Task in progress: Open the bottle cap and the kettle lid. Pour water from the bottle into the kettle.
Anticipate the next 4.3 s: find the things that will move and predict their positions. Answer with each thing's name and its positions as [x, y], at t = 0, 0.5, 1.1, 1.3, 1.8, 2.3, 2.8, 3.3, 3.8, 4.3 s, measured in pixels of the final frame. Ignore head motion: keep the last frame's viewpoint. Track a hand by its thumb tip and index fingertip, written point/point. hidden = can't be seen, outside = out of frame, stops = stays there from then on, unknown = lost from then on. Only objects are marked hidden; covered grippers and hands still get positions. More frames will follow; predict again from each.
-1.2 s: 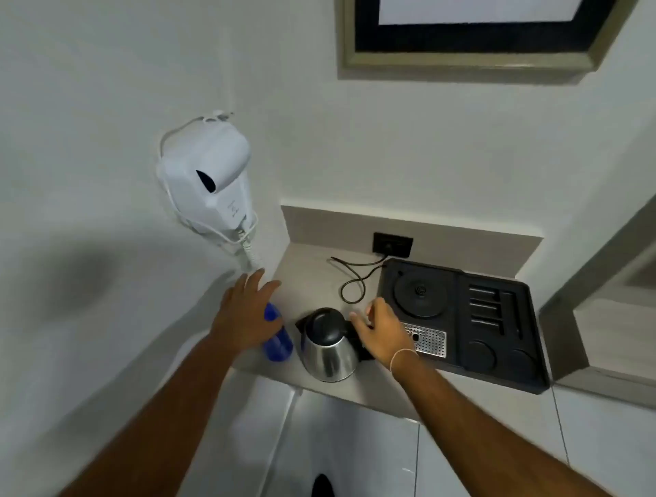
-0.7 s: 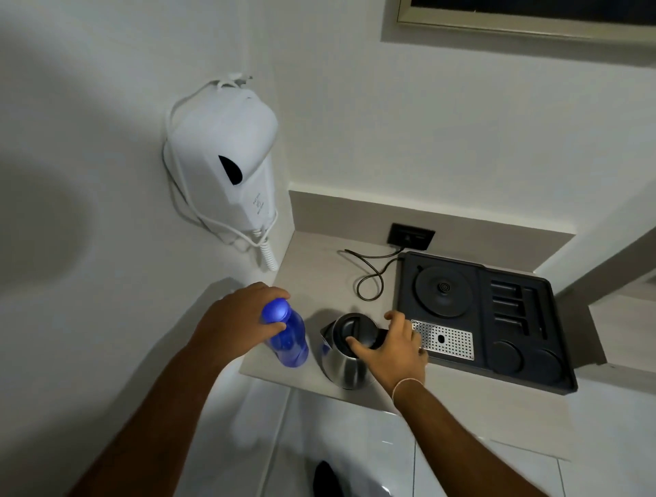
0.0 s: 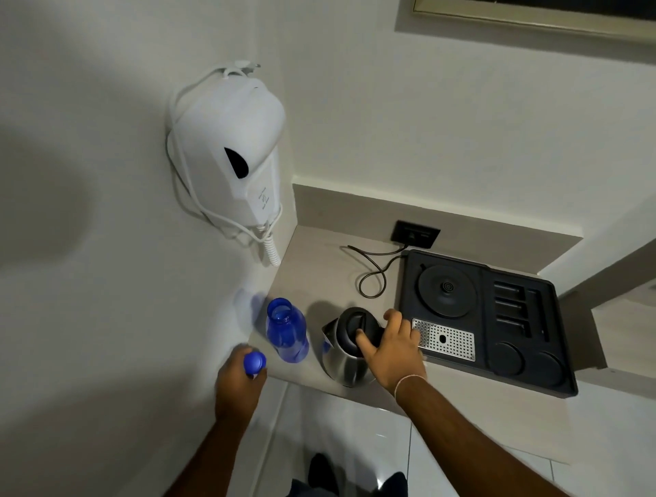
blue plastic bottle: [287, 332] [287, 332] [284, 327] [282, 324] [285, 353] [297, 359] [298, 361] [294, 356] [292, 355] [300, 352]
blue bottle cap: [254, 362] [269, 347] hidden hidden hidden hidden hidden hidden hidden hidden
steel kettle with black lid: [352, 346] [358, 347] [360, 347] [363, 347] [367, 348] [369, 353] stops
left hand: [263, 374]/[259, 363] [283, 367]/[269, 336] [310, 348]/[289, 315] [311, 342]/[285, 312] [305, 381]/[289, 345] [306, 393]/[294, 349] [309, 393]/[295, 339] [297, 389]/[293, 333] [293, 389]/[292, 331] [306, 383]/[299, 326]
right hand: [358, 332]/[384, 318] [384, 333]/[391, 346] [390, 332]/[386, 343] [392, 331]/[385, 341] [389, 333]/[388, 347] [395, 335]/[390, 346] [394, 335]/[389, 345] [392, 335]/[389, 345] [395, 333]/[391, 345] [390, 334]/[398, 327]

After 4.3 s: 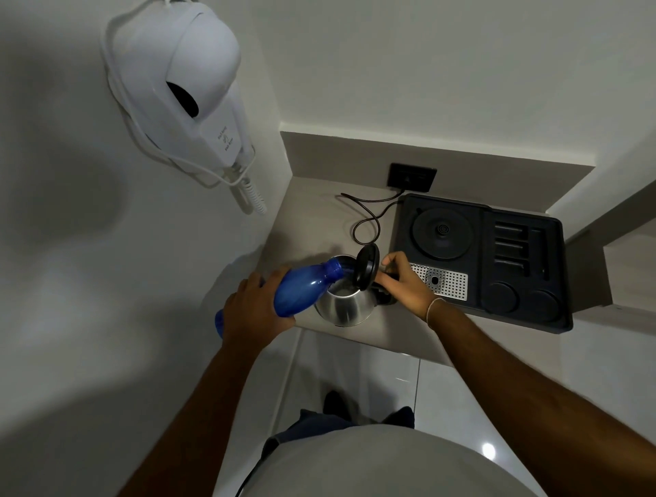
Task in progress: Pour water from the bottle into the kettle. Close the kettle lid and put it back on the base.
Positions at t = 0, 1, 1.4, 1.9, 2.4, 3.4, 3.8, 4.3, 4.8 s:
blue plastic bottle: [288, 294] [262, 257] [270, 255] [277, 268] [281, 275] stops
blue bottle cap: hidden hidden hidden hidden [265, 292] [261, 251] stops
steel kettle with black lid: [346, 292] [337, 288] [336, 289] [336, 288] [335, 288] [341, 290] [342, 290] [342, 292] [381, 262]
left hand: [291, 320]/[283, 270] [288, 268]/[252, 244] [296, 270]/[262, 243] [301, 284]/[272, 256] [272, 316]/[266, 288] [277, 258]/[259, 243] [272, 262]/[267, 223] [282, 257]/[285, 212] [336, 196]/[332, 134]
right hand: [371, 274]/[382, 268] [334, 279]/[370, 257] [333, 281]/[368, 259] [335, 282]/[366, 262] [334, 281]/[366, 268] [358, 268]/[375, 277] [364, 269]/[373, 290] [365, 275]/[378, 301] [433, 243]/[425, 259]

